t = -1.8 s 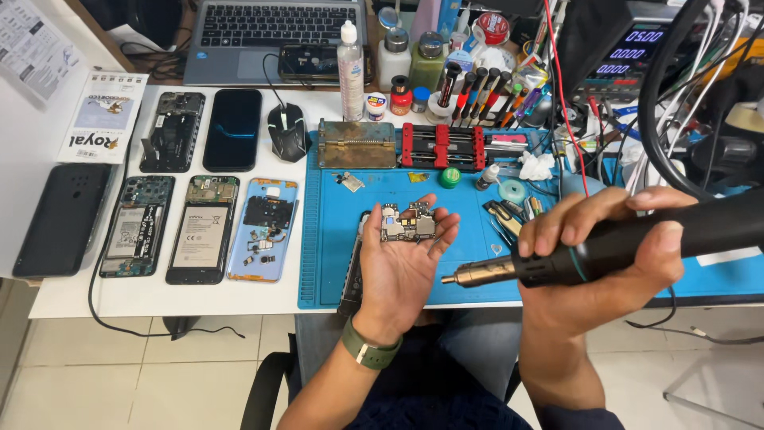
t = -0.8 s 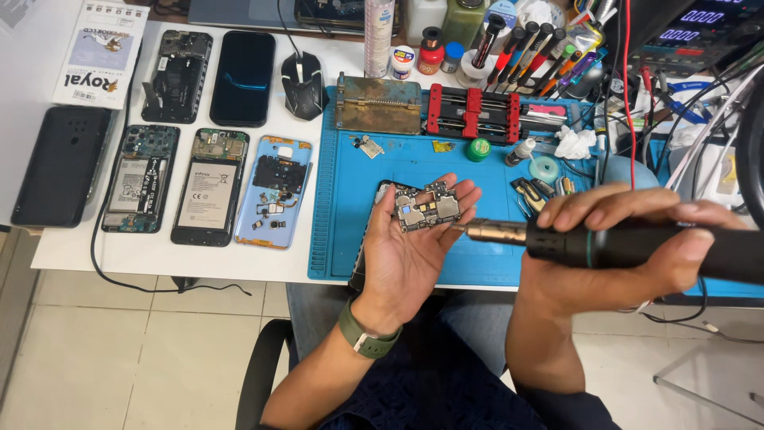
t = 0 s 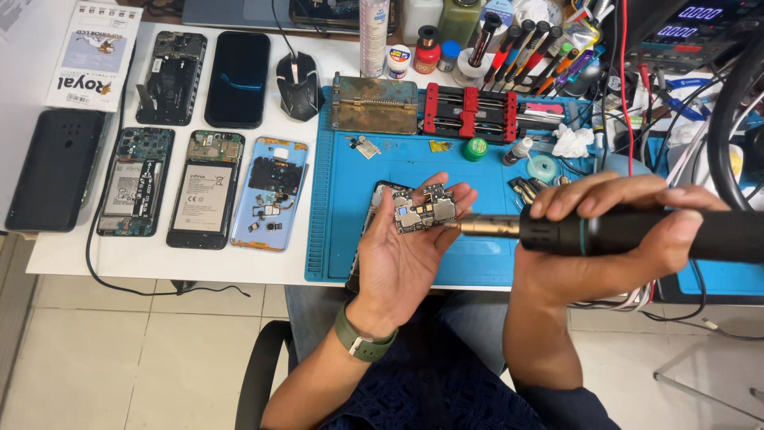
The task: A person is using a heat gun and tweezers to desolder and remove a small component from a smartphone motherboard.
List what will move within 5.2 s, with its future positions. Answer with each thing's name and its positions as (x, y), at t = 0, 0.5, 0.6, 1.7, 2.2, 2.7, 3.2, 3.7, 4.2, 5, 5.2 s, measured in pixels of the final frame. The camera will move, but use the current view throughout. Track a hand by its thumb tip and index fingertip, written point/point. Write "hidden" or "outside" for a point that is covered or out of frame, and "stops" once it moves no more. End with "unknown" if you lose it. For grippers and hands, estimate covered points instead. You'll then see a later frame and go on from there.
black hot air gun with metal nozzle: (621, 233) (625, 226) (633, 224) (633, 218) (626, 218) (634, 218) (614, 270) (592, 291) (584, 259) (589, 248) (611, 198)
smartphone motherboard: (424, 209) (419, 212) (419, 214) (417, 215) (425, 220) (428, 219) (421, 217) (404, 214) (396, 214) stops
left hand: (387, 188)/(443, 177) (384, 192)/(435, 178) (388, 191)/(436, 180) (379, 194)/(428, 178) (391, 198)/(440, 184) (396, 196)/(444, 181) (390, 197)/(412, 218) (378, 195)/(410, 179) (370, 198)/(404, 163) stops
right hand: (689, 222)/(668, 187) (693, 216)/(663, 193) (708, 212)/(675, 192) (702, 203)/(671, 181) (696, 204)/(656, 183) (715, 206)/(678, 190) (677, 276)/(658, 251) (634, 303)/(611, 269) (602, 246)/(586, 228) (600, 236)/(585, 217) (648, 186)/(628, 168)

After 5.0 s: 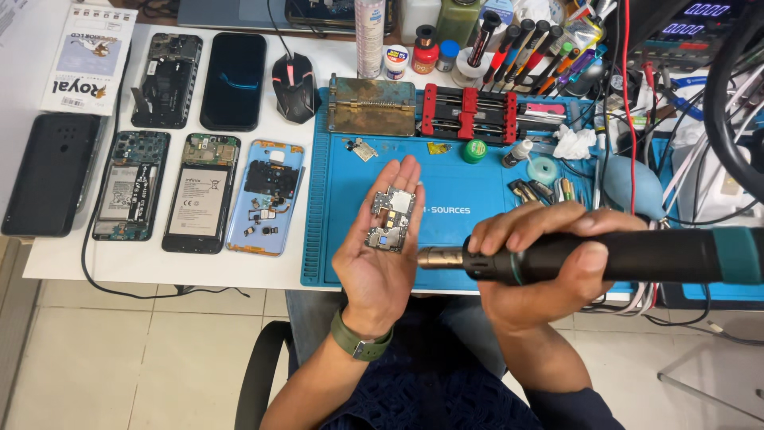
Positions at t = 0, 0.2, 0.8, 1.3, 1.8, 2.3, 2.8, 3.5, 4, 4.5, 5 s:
black hot air gun with metal nozzle: (585, 259) (609, 207) (584, 262) (593, 222) (571, 266) (582, 229) (586, 253) (594, 262) (600, 259) (592, 271) (623, 295)
left hand: (367, 203)/(395, 164) (367, 205)/(395, 165) (366, 200)/(412, 168) (372, 203)/(412, 171) (361, 204)/(409, 169) (358, 207)/(403, 168) (347, 210)/(395, 170) (350, 208)/(390, 167) (377, 218)/(384, 183) (376, 203)/(396, 183) (343, 194)/(393, 202)
right hand: (596, 247)/(581, 226) (646, 195)/(626, 175) (611, 255)/(593, 230) (646, 215)/(627, 195) (586, 263)/(573, 236) (639, 222)/(619, 199) (630, 245)/(610, 219) (651, 256)/(626, 231) (670, 257)/(648, 229) (660, 269)/(629, 239) (716, 307)/(687, 266)

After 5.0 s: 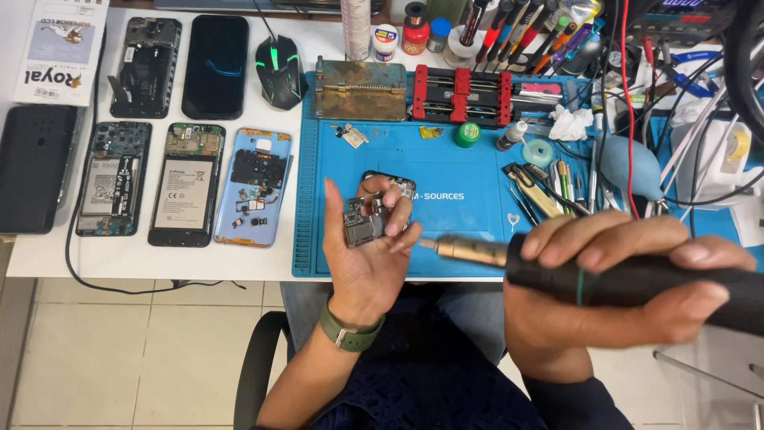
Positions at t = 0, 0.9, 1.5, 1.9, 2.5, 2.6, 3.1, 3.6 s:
black hot air gun with metal nozzle: (615, 287) (602, 315) (593, 297) (591, 297) (581, 287) (603, 257) (600, 289) (600, 300)
smartphone motherboard: (365, 221) (391, 206) (393, 219) (391, 215) (395, 220) (396, 221) (401, 230) (396, 229)
left hand: (328, 184)/(380, 192) (361, 210)/(375, 146) (329, 191)/(392, 152) (352, 191)/(383, 155) (371, 201)/(403, 162) (372, 200)/(401, 162) (386, 208)/(401, 169) (381, 200)/(413, 178)
right hand: (712, 300)/(682, 255) (679, 353)/(656, 299) (670, 316)/(645, 269) (657, 316)/(643, 275) (647, 296)/(628, 256) (676, 278)/(613, 238) (692, 318)/(639, 259) (697, 330)/(635, 265)

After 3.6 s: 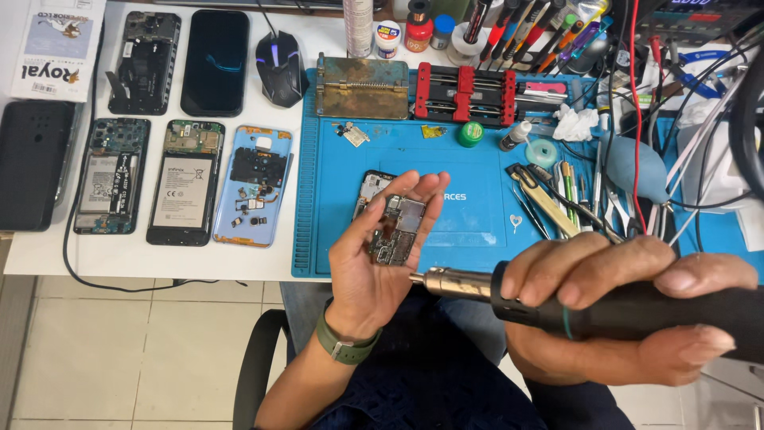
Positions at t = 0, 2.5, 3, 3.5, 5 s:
smartphone motherboard: (398, 231) (357, 213) (399, 309) (366, 213) (415, 204)
left hand: (382, 201)/(416, 178) (311, 171)/(370, 145) (354, 240)/(465, 217) (326, 159)/(366, 160) (391, 189)/(405, 197)

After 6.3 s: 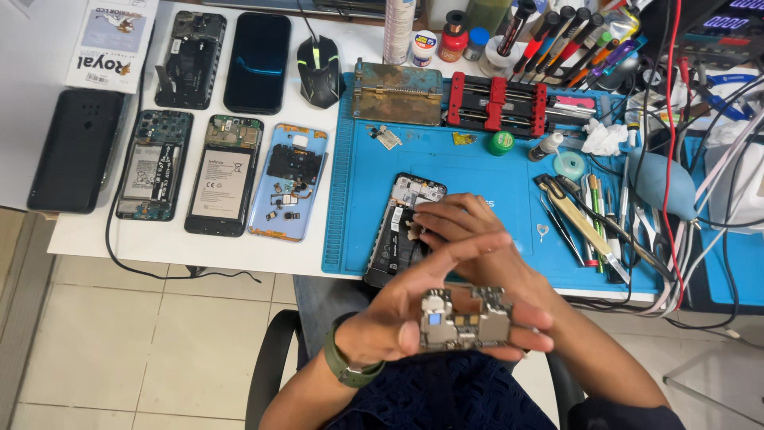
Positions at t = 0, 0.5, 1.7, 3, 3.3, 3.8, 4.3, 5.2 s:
smartphone motherboard: (466, 320) (459, 261) (455, 210) (478, 211) (480, 213) (481, 216) (482, 226) (480, 238)
small metal shield cover: (413, 231) hidden (521, 199) (467, 224) (466, 223) (467, 223) (466, 228) (461, 230)
left hand: (406, 334)/(506, 237) (419, 272)/(479, 229) (429, 214)/(444, 183) (456, 234)/(458, 188) (456, 233)/(461, 192) (457, 235)/(465, 201) (457, 234)/(465, 201) (457, 238)/(460, 223)
right hand: (422, 245)/(413, 222) (446, 231)/(441, 214) (529, 208)/(527, 194) (468, 228)/(474, 221) (469, 230)/(478, 223) (470, 230)/(480, 224) (490, 234)/(517, 220) (493, 241)/(508, 226)

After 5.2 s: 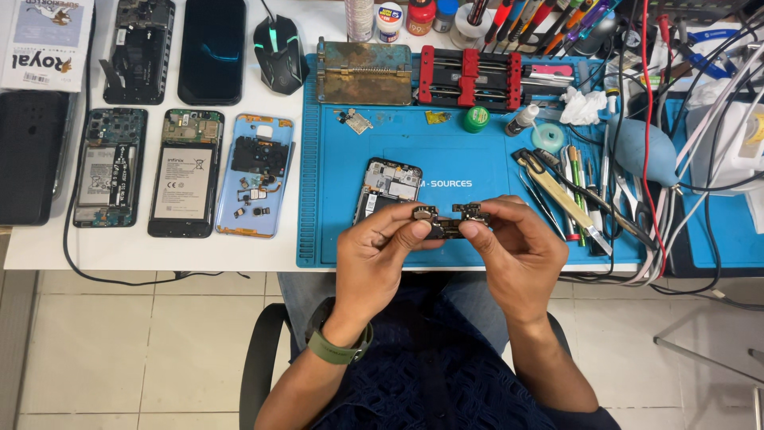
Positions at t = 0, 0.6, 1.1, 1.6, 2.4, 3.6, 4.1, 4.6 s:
smartphone motherboard: (451, 221) (447, 203) (448, 202) (448, 198) (450, 199) (445, 196) (446, 206) (441, 219)
small metal shield cover: (424, 216) (424, 210) hidden hidden hidden (417, 198) (423, 209) (415, 215)
left hand: (426, 223)/(430, 207) (421, 210)/(422, 196) (419, 216)/(406, 189) (430, 217)/(419, 192) (433, 219)/(429, 204) (421, 205)/(423, 201) (417, 210)/(425, 213) (423, 220)/(422, 232)
right hand: (465, 223)/(480, 207) (447, 223)/(493, 197) (435, 220)/(446, 201) (440, 215)/(447, 209) (445, 219)/(452, 217) (471, 209)/(473, 210) (474, 222)/(477, 225) (471, 235)/(473, 241)

